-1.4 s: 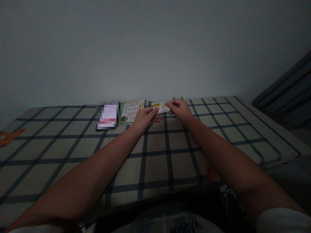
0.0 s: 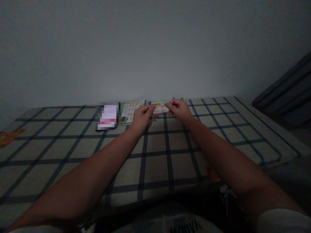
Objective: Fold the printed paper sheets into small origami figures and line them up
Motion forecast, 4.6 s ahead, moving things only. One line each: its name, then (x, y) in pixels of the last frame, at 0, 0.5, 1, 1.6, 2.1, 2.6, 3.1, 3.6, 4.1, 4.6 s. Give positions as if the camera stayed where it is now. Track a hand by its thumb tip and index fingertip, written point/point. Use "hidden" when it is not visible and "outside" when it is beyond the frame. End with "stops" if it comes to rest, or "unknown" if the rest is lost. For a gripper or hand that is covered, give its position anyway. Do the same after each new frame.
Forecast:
left hand: (157, 105)/(159, 109) (156, 105)/(158, 108) (153, 105)/(156, 108) (153, 107)/(154, 107) (159, 110)/(161, 110) (159, 109)/(160, 113) (159, 109)/(160, 113) (160, 110)/(161, 114) (162, 112)/(162, 117) (163, 114)/(161, 117)
right hand: (163, 103)/(168, 108) (164, 103)/(168, 109) (163, 105)/(168, 110) (163, 107)/(165, 109) (164, 106)/(165, 106) (164, 104)/(163, 104) (164, 103)/(165, 107) (161, 107)/(169, 112) stops

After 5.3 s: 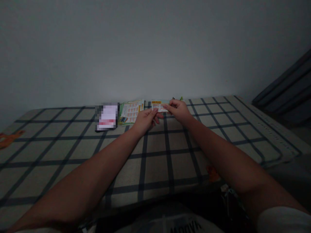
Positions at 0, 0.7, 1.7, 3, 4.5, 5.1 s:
printed paper sheet: (159, 107) (158, 108) (158, 107) (161, 106) (158, 105) (163, 101)
left hand: (159, 108)/(161, 117) (160, 112)/(160, 116) (160, 111)/(159, 117) (159, 108)/(159, 116) (156, 107)/(156, 113) (154, 105)/(156, 108)
right hand: (162, 105)/(170, 110) (161, 105)/(163, 110) (159, 111)/(162, 116) (160, 111)/(162, 112) (159, 110)/(164, 115) (163, 107)/(167, 112)

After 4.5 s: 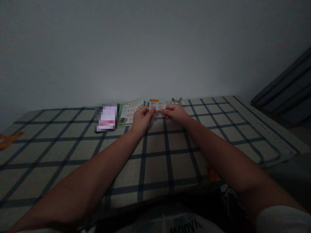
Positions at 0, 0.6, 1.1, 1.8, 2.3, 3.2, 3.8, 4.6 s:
right hand: (158, 110)/(163, 115) (162, 107)/(166, 112) (160, 109)/(164, 116) (162, 106)/(164, 110) (162, 107)/(164, 110) (161, 110)/(166, 112) (163, 105)/(168, 108) (167, 101)/(161, 101)

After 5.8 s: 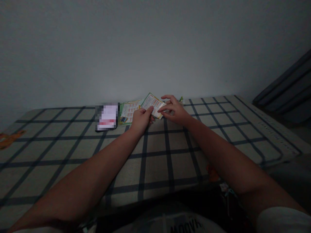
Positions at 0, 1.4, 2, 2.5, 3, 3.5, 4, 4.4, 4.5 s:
printed paper sheet: (154, 106) (157, 103) stops
left hand: (153, 106)/(152, 118) (159, 108)/(158, 114) (160, 109)/(158, 114) (159, 108)/(158, 113) (158, 107)/(158, 111) (157, 108)/(158, 111) (160, 109)/(158, 114) (158, 109)/(155, 118) (158, 109)/(155, 118)
right hand: (161, 114)/(159, 112) (161, 108)/(162, 109) stops

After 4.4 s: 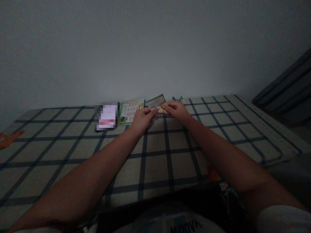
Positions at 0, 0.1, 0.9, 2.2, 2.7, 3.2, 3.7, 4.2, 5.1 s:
printed paper sheet: (157, 104) (157, 104) (157, 107) (155, 104) (153, 104) (151, 102) (161, 105) (163, 115) (156, 116)
left hand: (158, 109)/(155, 117) (158, 109)/(155, 117) (161, 112)/(158, 118) (158, 108)/(156, 108) (155, 107)/(154, 106) (154, 106)/(154, 110) (157, 108)/(158, 110) (156, 112)/(158, 115) (152, 110)/(154, 115)
right hand: (161, 107)/(161, 111) (161, 107)/(161, 110) (162, 108)/(164, 113) (160, 107)/(162, 114) (161, 104)/(162, 113) (162, 103)/(163, 113) (160, 109)/(159, 105) (161, 108)/(161, 106) (162, 113)/(159, 114)

